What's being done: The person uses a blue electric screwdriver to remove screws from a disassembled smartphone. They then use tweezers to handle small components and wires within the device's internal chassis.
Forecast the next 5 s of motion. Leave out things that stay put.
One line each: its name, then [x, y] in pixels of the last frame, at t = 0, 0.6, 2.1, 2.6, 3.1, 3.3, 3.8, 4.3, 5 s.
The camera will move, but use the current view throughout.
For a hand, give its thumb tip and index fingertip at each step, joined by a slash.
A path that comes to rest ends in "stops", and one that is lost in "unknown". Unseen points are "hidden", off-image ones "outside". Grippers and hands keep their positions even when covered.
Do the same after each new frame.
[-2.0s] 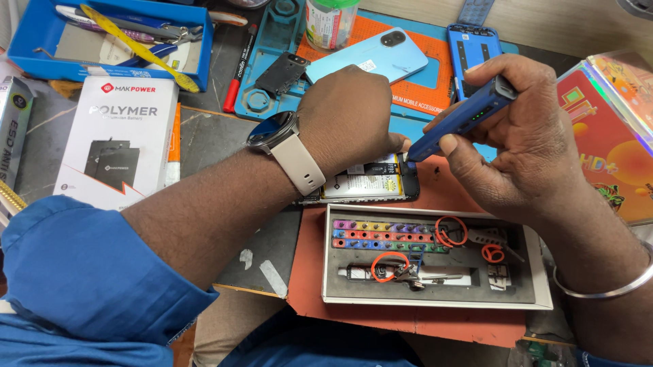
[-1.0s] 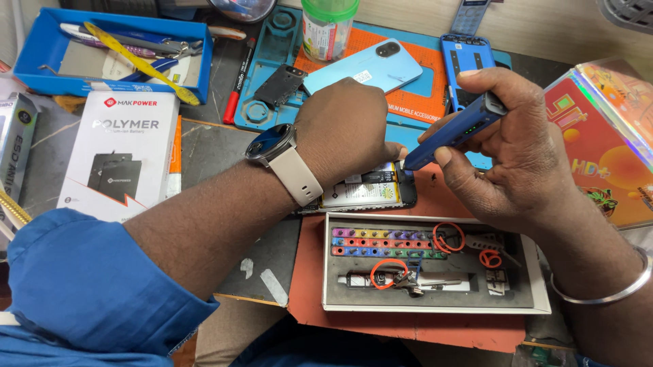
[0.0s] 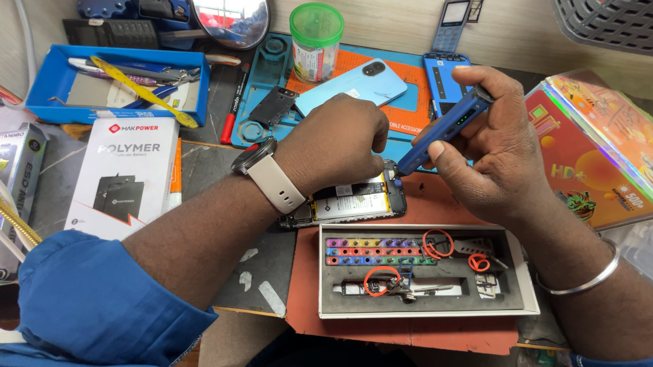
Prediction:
blue electric screwdriver: [445, 129] [453, 125] [468, 97] [503, 108] [493, 106] [489, 105] [498, 107] [494, 99] [497, 96]
opened smartphone with exposed battery: [344, 198] [345, 197] [352, 204] [376, 203] [365, 199] stops
white box of screwdriver bits: [426, 271] [426, 271] [426, 271] [426, 271] [426, 271] [426, 271] [426, 271] [426, 271] [464, 267]
left hand: [376, 166]/[369, 152] [376, 164]/[373, 150] [397, 211]/[389, 158] [425, 205]/[437, 146] [449, 325]/[493, 275] outside/[271, 347] [280, 353]/[271, 278] outside/[326, 300] [406, 344]/[413, 249]
right hand: [438, 147]/[461, 76] [442, 143]/[471, 72] [463, 109]/[500, 58] [499, 116]/[492, 117] [533, 93]/[567, 60] [481, 112]/[532, 54] [489, 114]/[541, 48] [486, 107]/[536, 49] [485, 107]/[544, 42]

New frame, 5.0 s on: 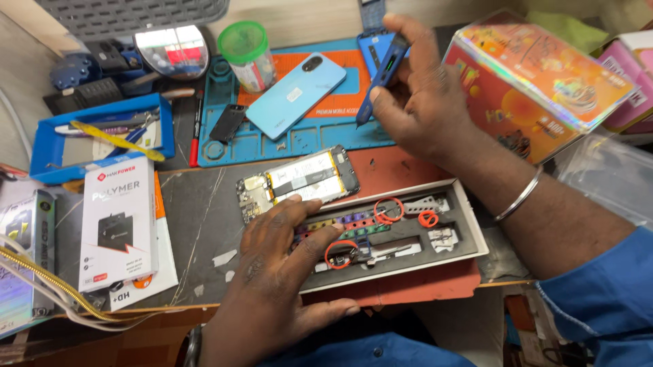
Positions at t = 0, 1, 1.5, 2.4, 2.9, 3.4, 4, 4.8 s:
blue electric screwdriver: [382, 79] [415, 65] [377, 69] [374, 100] [377, 93] [397, 49] [384, 65] [372, 58]
white box of screwdriver bits: [383, 236] [334, 261] outside hidden hidden hidden hidden hidden
left hand: [352, 314]/[336, 231] [240, 300]/[247, 262] [470, 334]/[410, 182] unknown
right hand: [379, 89]/[397, 24] [398, 100]/[408, 11] [390, 110]/[396, 32] [369, 115]/[374, 42] [371, 104]/[376, 23] [393, 65]/outside [387, 80]/[412, 27] [375, 71]/[388, 27]

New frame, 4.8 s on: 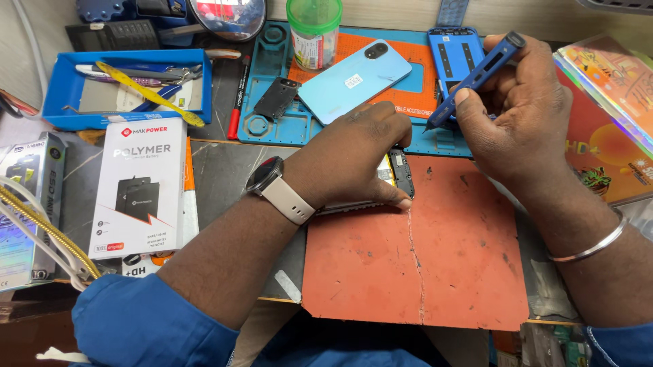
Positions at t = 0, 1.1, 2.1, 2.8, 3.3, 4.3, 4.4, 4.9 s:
blue electric screwdriver: [475, 80] [457, 89] [414, 154] stops
opened smartphone with exposed battery: [369, 189] [351, 191] [361, 140] [406, 133] [423, 145] [367, 143] [383, 177] [365, 238]
left hand: [403, 210]/[400, 148] [394, 172]/[385, 143] [388, 101]/[386, 93] [392, 143]/[411, 123] [391, 163]/[420, 139] [373, 81]/[388, 72] [400, 123]/[408, 122] [410, 197]/[411, 185]
right hand: [464, 90]/[492, 47] [457, 91]/[463, 60] [426, 126]/[424, 102] [408, 156]/[408, 129] [421, 139]/[425, 116] [433, 116]/[443, 95] [429, 144]/[436, 109] [422, 143]/[435, 124]

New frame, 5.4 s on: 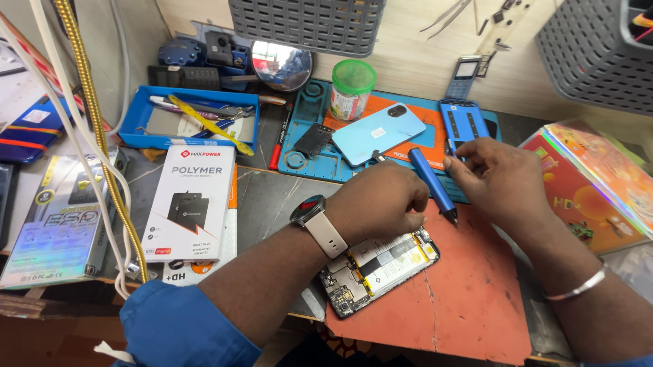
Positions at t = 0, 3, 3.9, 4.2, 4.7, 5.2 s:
opened smartphone with exposed battery: [380, 267] [386, 266] [386, 266] [386, 266] [386, 266] [399, 261]
left hand: [417, 219]/[410, 214] [440, 204]/[441, 192] [425, 217]/[419, 209] [422, 217]/[416, 208] [426, 219]/[421, 210] [443, 238]/[423, 202]

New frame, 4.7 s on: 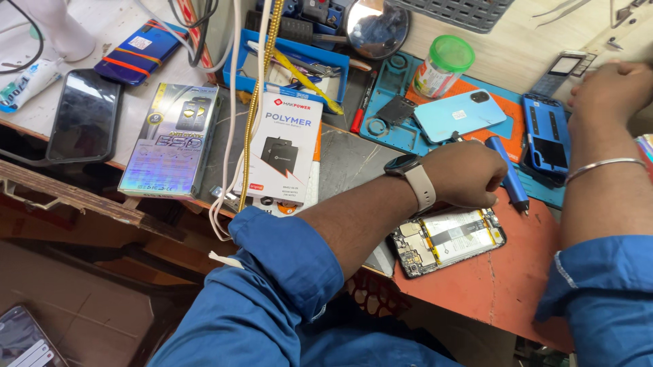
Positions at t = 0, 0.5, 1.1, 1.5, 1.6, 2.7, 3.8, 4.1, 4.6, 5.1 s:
opened smartphone with exposed battery: [448, 239] [462, 234] [465, 232] [463, 227] [465, 227] [593, 161] [598, 134] [599, 133] [593, 138] [592, 138]
thin metal pin tool: hidden [580, 99] [555, 133] [555, 136] [555, 135] [608, 134] [586, 152] [570, 153] [561, 152] [562, 152]
left hand: [487, 201]/[483, 190] [504, 222]/[489, 183] [495, 235]/[485, 180] [501, 204]/[485, 193] [504, 202]/[489, 194] [562, 146]/[553, 134] [549, 151]/[561, 136] [547, 149]/[563, 129] [541, 149]/[557, 137] [537, 150]/[551, 140]
right hand: [609, 62]/[608, 67] [594, 92]/[593, 91] [570, 137]/[571, 130] [566, 142]/[566, 130] [566, 142]/[564, 130] [609, 140]/[619, 126] [590, 157]/[616, 150] [574, 162]/[595, 158] [563, 163]/[581, 160] [570, 157]/[582, 157]

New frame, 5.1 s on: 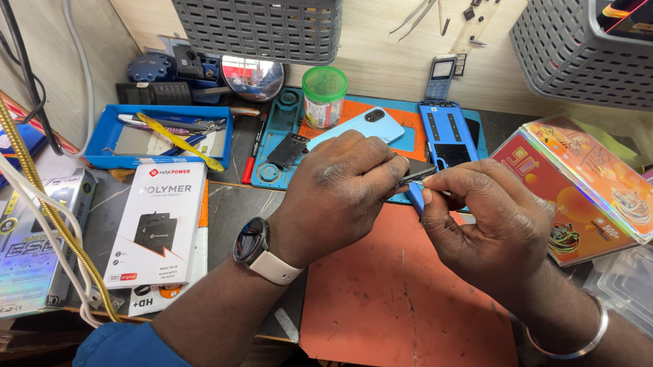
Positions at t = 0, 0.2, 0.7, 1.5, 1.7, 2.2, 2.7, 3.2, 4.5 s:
thin metal pin tool: [417, 182] [418, 183] [420, 182] [426, 183] [422, 186] [430, 186] [423, 188] [428, 189] [433, 189]
left hand: [393, 186]/[400, 174] [396, 189]/[402, 172] [401, 190]/[409, 172] [402, 191]/[409, 172] [401, 191]/[413, 171] [404, 192]/[415, 173] [406, 195]/[415, 176] stops
right hand: [428, 187]/[437, 185] [429, 186]/[436, 185] [432, 186]/[434, 185] [436, 185]/[441, 184] [433, 188]/[439, 185] [443, 190]/[444, 189] [433, 191]/[440, 189] [440, 193]/[447, 190] [444, 200]/[448, 195]

